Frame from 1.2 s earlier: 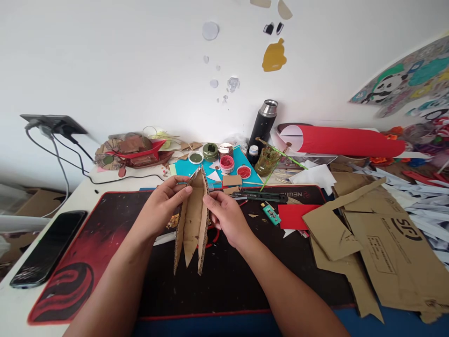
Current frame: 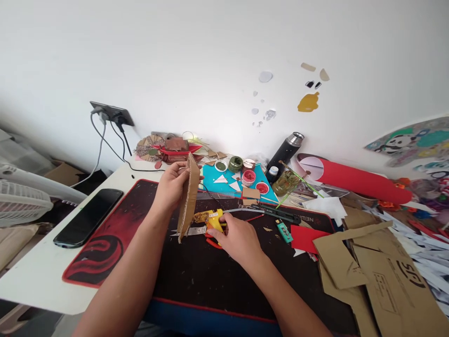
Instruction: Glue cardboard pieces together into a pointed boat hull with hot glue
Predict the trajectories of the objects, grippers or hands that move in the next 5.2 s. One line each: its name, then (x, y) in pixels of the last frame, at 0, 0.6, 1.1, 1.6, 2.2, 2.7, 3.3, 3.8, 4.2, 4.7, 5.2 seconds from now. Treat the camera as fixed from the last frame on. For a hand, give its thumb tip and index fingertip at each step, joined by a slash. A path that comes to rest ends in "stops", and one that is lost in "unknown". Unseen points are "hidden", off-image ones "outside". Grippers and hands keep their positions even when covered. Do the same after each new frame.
brown cardboard boat hull: (188, 198) (177, 197) (190, 209) (197, 203) (200, 201) (206, 206) (203, 210) (205, 210) (208, 210) (207, 204) (209, 215)
yellow hot glue gun: (214, 221) (222, 214) (243, 197) (249, 191) (262, 202) (260, 199) (255, 204) (253, 207) (256, 207) (263, 201) (251, 205)
left hand: (195, 166)/(191, 165) (185, 160)/(182, 162) (206, 174)/(202, 174) (213, 181)/(212, 183) (216, 185)/(214, 188) (226, 188)/(222, 191) (217, 188)/(217, 190) (218, 188)/(214, 196) (223, 186)/(217, 195) (215, 181)/(214, 178) (216, 187)/(218, 183)
right hand: (209, 228)/(219, 225) (218, 218)/(226, 225) (244, 199)/(241, 207) (253, 195)/(244, 206) (258, 202)/(247, 205) (258, 202)/(243, 209) (250, 205)/(237, 214) (254, 209)/(235, 217) (263, 209)/(238, 223) (261, 202)/(244, 213) (245, 205)/(234, 213)

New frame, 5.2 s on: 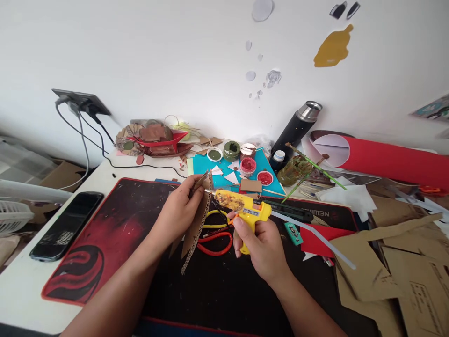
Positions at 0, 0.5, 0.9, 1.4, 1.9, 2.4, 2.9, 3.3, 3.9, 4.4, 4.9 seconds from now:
brown cardboard boat hull: (196, 221) (207, 227) (206, 228) (207, 232) (208, 235) stops
yellow hot glue gun: (246, 210) (248, 204) (244, 205) (242, 206) (243, 204) (241, 202) (241, 202) (241, 201) (242, 199) stops
left hand: (203, 186)/(208, 179) (213, 195)/(215, 182) (211, 195)/(212, 182) (211, 199)/(214, 183) (214, 200)/(217, 185) (214, 201)/(217, 186) (215, 200)/(217, 186) (217, 200)/(218, 187) (216, 200)/(219, 191) stops
right hand: (235, 214)/(225, 220) (237, 206)/(231, 214) (234, 211)/(228, 214) (233, 213)/(237, 225) (236, 211)/(241, 226) (236, 209)/(237, 216) (235, 208)/(237, 213) (236, 207)/(237, 211) stops

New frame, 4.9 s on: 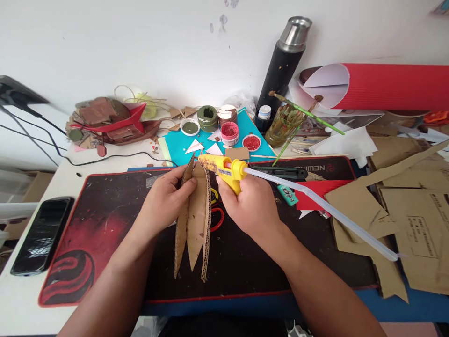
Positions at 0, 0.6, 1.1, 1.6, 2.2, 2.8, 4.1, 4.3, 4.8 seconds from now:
yellow hot glue gun: (226, 169) (222, 174) (218, 176) (221, 175) (219, 177) stops
left hand: (197, 178)/(203, 168) (194, 177)/(200, 166) (192, 175)/(197, 161) (193, 176)/(197, 163) (194, 175)/(196, 159) stops
right hand: (220, 178)/(224, 187) (216, 183)/(222, 189) (214, 186)/(220, 190) (215, 184)/(222, 193) (214, 187)/(225, 201) (208, 192)/(222, 205) (211, 188)/(225, 202) (211, 189)/(228, 205) (212, 188)/(228, 204)

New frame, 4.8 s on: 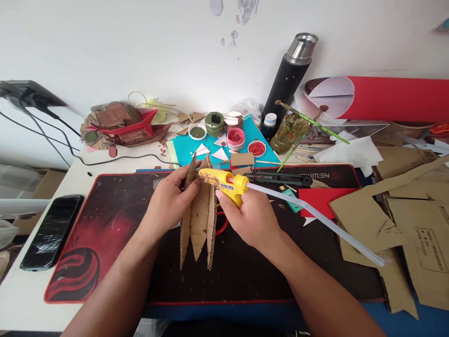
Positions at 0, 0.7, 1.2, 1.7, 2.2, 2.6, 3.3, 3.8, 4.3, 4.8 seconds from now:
brown cardboard boat hull: (199, 214) (200, 219) (200, 220) (200, 220) (200, 221) (201, 221) (198, 210) (199, 209) (163, 189) (175, 207)
yellow hot glue gun: (226, 183) (234, 178) (237, 178) (241, 177) (243, 176) (245, 175) (229, 180) (233, 179) (236, 176) (191, 214)
left hand: (201, 178)/(202, 162) (205, 181)/(207, 172) (206, 181)/(208, 171) (207, 182)/(209, 171) (208, 183)/(210, 171) (210, 185)/(212, 170) (193, 178)/(201, 169) (195, 179)/(204, 168) (160, 158)/(162, 151) (174, 165)/(179, 153)
right hand: (219, 192)/(234, 209) (222, 188)/(231, 202) (224, 187)/(231, 199) (226, 185)/(230, 195) (227, 184)/(235, 198) (229, 182)/(237, 199) (222, 190)/(231, 204) (223, 188)/(232, 203) (228, 177)/(233, 195) (194, 194)/(212, 212)

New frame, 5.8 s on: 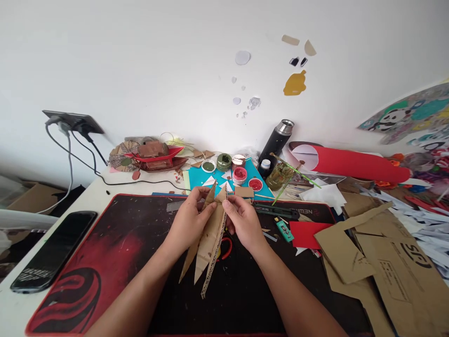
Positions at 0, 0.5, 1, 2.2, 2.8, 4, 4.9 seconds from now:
brown cardboard boat hull: (208, 237) (218, 238) (219, 241) (219, 245) (217, 247) (219, 253) (219, 254)
left hand: (217, 201)/(213, 195) (213, 200)/(214, 200) (215, 202)/(217, 202) (217, 204)/(222, 201) (217, 204)/(224, 198) (216, 205)/(226, 195) (215, 206)/(226, 193)
right hand: (221, 198)/(220, 202) (227, 201)/(227, 209) (226, 202)/(227, 209) (226, 202)/(229, 214) stops

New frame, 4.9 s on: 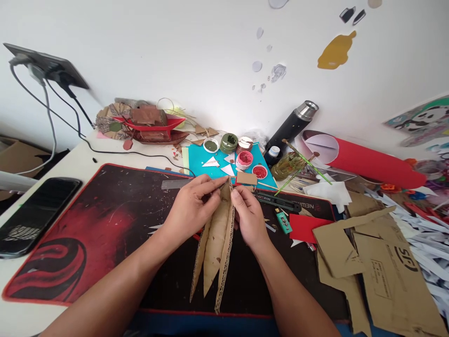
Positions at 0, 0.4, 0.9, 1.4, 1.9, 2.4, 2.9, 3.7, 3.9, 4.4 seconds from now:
left hand: (217, 190)/(230, 177) (218, 190)/(230, 180) (218, 189)/(230, 181) (218, 190)/(229, 178) (218, 190)/(229, 179) (219, 189)/(230, 179) (221, 189)/(230, 180) (226, 189)/(224, 187) stops

